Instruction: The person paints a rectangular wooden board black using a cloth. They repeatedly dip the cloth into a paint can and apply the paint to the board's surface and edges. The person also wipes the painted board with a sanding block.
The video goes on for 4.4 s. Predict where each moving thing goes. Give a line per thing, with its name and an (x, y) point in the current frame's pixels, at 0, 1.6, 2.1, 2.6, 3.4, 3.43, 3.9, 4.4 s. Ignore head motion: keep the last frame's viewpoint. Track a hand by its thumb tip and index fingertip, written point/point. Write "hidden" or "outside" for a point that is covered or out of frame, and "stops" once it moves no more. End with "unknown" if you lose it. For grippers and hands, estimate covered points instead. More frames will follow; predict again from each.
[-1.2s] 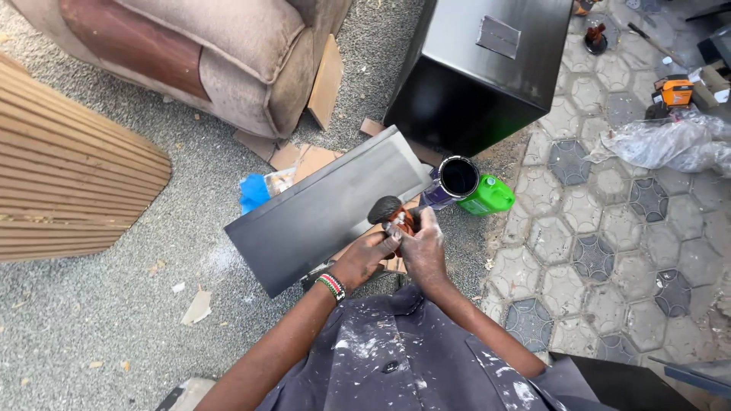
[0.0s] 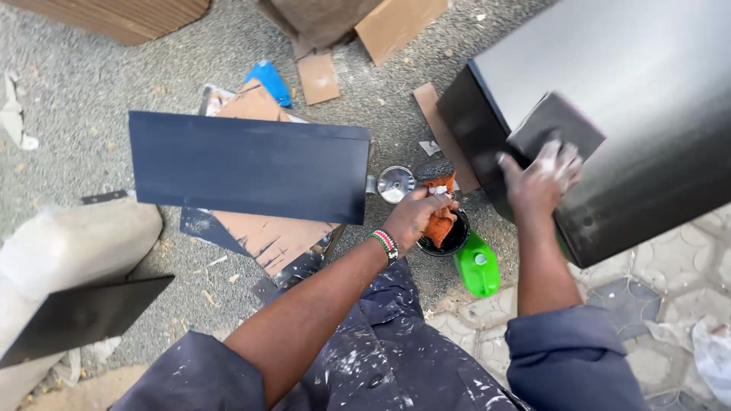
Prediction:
black rectangular wooden board: (249, 167) (249, 167) (246, 158) (260, 156) (268, 158) (267, 158) (271, 159) (247, 159)
orange cloth pad with black painted tip: (437, 196) (148, 202) (157, 167) (271, 162) (272, 165) (272, 164) (266, 153) (105, 166)
dark sandpaper sheet with pink backing: (556, 135) (357, 213) (325, 208) (284, 217) (257, 198) (264, 201) (277, 212) (119, 185)
left hand: (455, 200)/(450, 194) (162, 206)/(170, 199) (175, 180)/(179, 166) (270, 176)/(264, 171) (269, 179)/(268, 172) (268, 179)/(268, 171) (265, 171)/(265, 165) (118, 172)/(128, 172)
right hand: (507, 160)/(558, 141) (351, 211)/(376, 196) (333, 219)/(347, 197) (311, 215)/(323, 222) (288, 214)/(304, 231) (296, 212)/(311, 230) (304, 236)/(315, 231) (189, 214)/(181, 187)

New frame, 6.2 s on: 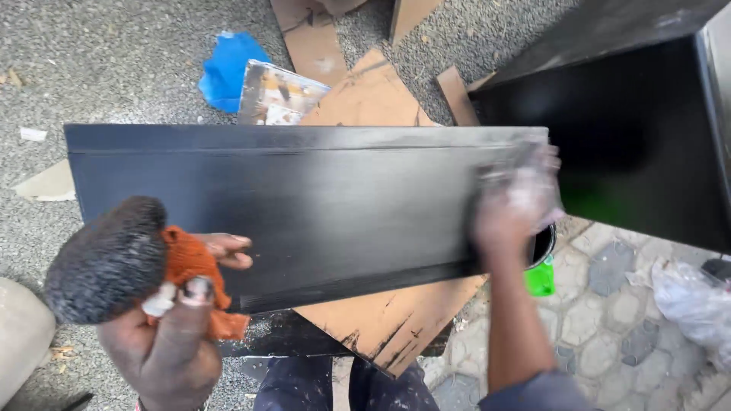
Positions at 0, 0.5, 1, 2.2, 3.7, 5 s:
black rectangular wooden board: (320, 211) (310, 205) (310, 205) (310, 205) (310, 211) (340, 199)
orange cloth pad with black painted tip: (137, 274) (174, 254) (82, 302) outside (2, 196) (59, 295)
dark sandpaper sheet with pink backing: (520, 188) (361, 220) (279, 255) (402, 275) (125, 97) (289, 262)
left hand: (198, 285)/(215, 263) (201, 256)/(215, 242) (75, 275)/(98, 269) outside (24, 200)/(52, 180) (56, 300)/(102, 282)
right hand: (527, 189)/(526, 151) (321, 243)/(329, 204) (268, 286)/(260, 264) (353, 302)/(373, 259) (75, 123)/(126, 123) (260, 286)/(237, 257)

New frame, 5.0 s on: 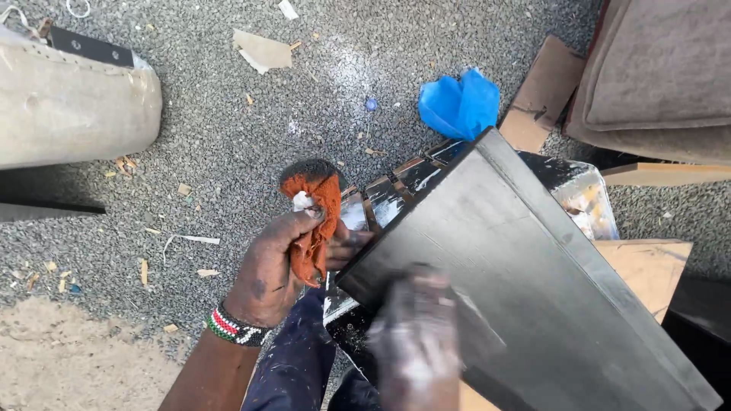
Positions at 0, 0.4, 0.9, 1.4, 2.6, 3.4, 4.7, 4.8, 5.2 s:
black rectangular wooden board: (531, 314) (539, 312) (525, 318) outside stops
orange cloth pad with black painted tip: (312, 209) (303, 211) (298, 220) (292, 222) outside outside (513, 409) (515, 409) outside
dark sandpaper sheet with pink backing: (445, 320) (409, 284) (452, 222) (513, 316) outside hidden hidden hidden hidden
left hand: (313, 214)/(343, 225) (300, 224)/(331, 228) (300, 218)/(327, 238) (322, 252)/(320, 276) outside outside (497, 400)/(498, 393) stops
right hand: (418, 322)/(420, 283) (363, 282)/(365, 230) (406, 234)/(416, 191) (427, 296)/(486, 268) outside outside (525, 410)/(520, 400) (522, 407)/(518, 398) outside

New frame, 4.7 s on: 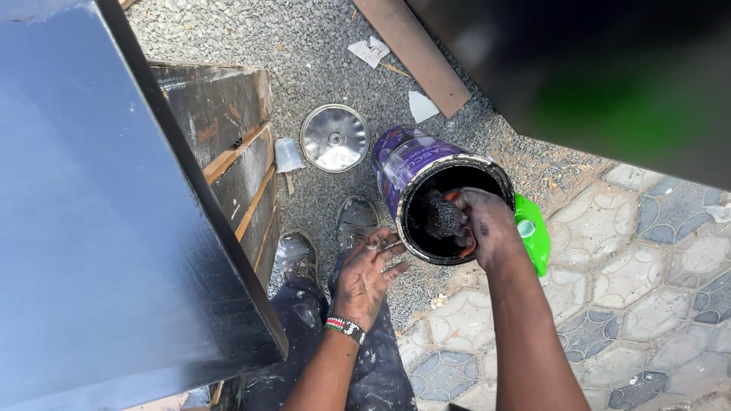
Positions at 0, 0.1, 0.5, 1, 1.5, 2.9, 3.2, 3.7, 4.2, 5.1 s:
black rectangular wooden board: (80, 228) (80, 228) (80, 228) (80, 228) (80, 228) (80, 228) (80, 228) (80, 228) (80, 228) outside
orange cloth pad with black painted tip: (445, 217) (443, 218) (435, 238) (440, 223) (434, 197) (437, 246) (430, 221) (455, 229) (408, 266) (316, 323)
left hand: (376, 246)/(389, 229) (377, 243)/(390, 227) (386, 245)/(395, 228) (395, 236)/(392, 230) (392, 234)/(391, 232) (397, 230)/(403, 225) (397, 229)/(400, 224) (388, 223)/(387, 217) (398, 370)/(372, 398) (90, 295)/outside
right hand: (457, 206)/(450, 198) (446, 208)/(440, 199) (439, 228)/(434, 227) (441, 223)/(435, 212) (438, 197)/(437, 184) (436, 241)/(434, 241) (432, 225)/(430, 224) (460, 226)/(458, 217) (421, 265)/(408, 230) (339, 309)/(327, 305)

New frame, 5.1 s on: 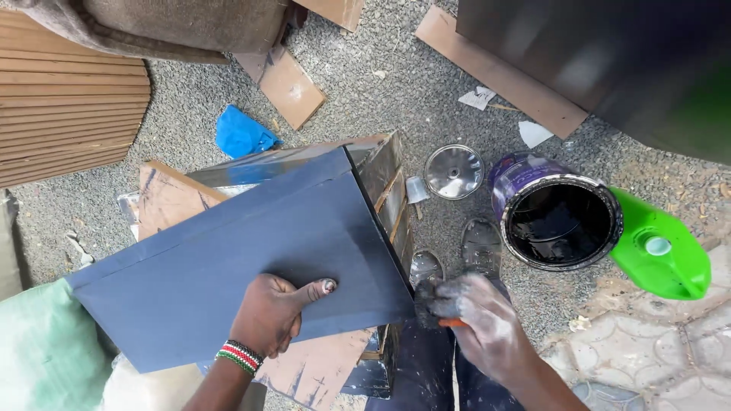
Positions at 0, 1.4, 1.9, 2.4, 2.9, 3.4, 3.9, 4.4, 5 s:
black rectangular wooden board: (246, 265) (240, 262) (231, 269) (208, 285) (196, 299) (270, 265) (252, 288) (244, 307) (235, 308)
orange cloth pad with black painted tip: (435, 306) (392, 159) (408, 181) (462, 278) (433, 134) (513, 231) (503, 239) (453, 194) (478, 242)
left hand: (335, 279)/(295, 335) (343, 278)/(294, 331) (340, 281)/(296, 330) (333, 281)/(295, 331) (323, 280)/(299, 325) (389, 300)/(416, 279) (415, 336)/(431, 329) (345, 280)/(332, 329) (347, 285)/(327, 338)
right hand: (450, 300)/(441, 295) (382, 143)/(370, 143) (403, 167)/(381, 160) (460, 272)/(440, 258) (439, 121)/(448, 133) (519, 217)/(501, 210) (508, 230)/(489, 216) (450, 187)/(429, 180) (454, 230)/(445, 221)

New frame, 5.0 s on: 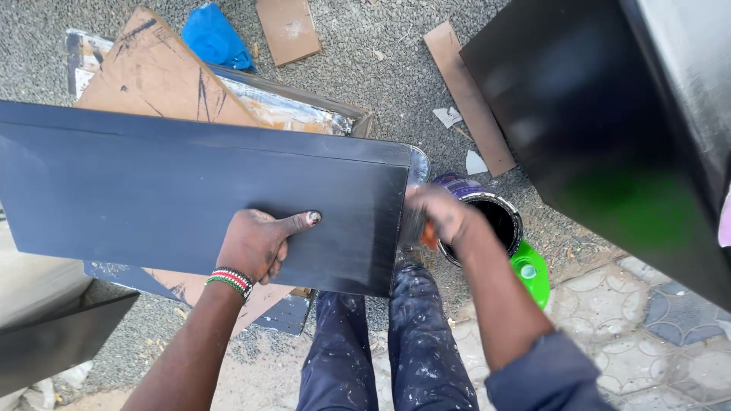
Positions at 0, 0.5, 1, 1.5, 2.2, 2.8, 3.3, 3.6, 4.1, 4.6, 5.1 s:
black rectangular wooden board: (200, 200) (157, 189) (153, 186) (128, 189) (138, 186) (138, 185) (164, 209) (209, 188) (201, 220) (193, 217) (296, 175)
orange cloth pad with black painted tip: (419, 225) (387, 276) (415, 93) (400, 150) (468, 157) (448, 162) (290, 301) (216, 305) (237, 312) (340, 319) (514, 281)
left hand: (314, 218)/(282, 257) (308, 216)/(279, 254) (307, 215)/(281, 256) (306, 213)/(281, 255) (298, 210)/(278, 255) (294, 212)/(273, 255) (145, 209)/(176, 211) (29, 156)/(22, 185) (37, 268)/(91, 262) (176, 387)/(212, 346) (391, 288)/(450, 267)
right hand: (405, 209)/(399, 200) (387, 277)/(389, 266) (414, 106)/(413, 94) (415, 159)/(404, 151) (473, 167)/(465, 142) (452, 174)/(452, 153) (284, 288)/(296, 277) (211, 295)/(215, 279) (232, 305)/(238, 290) (337, 310)/(345, 294) (525, 282)/(524, 265)

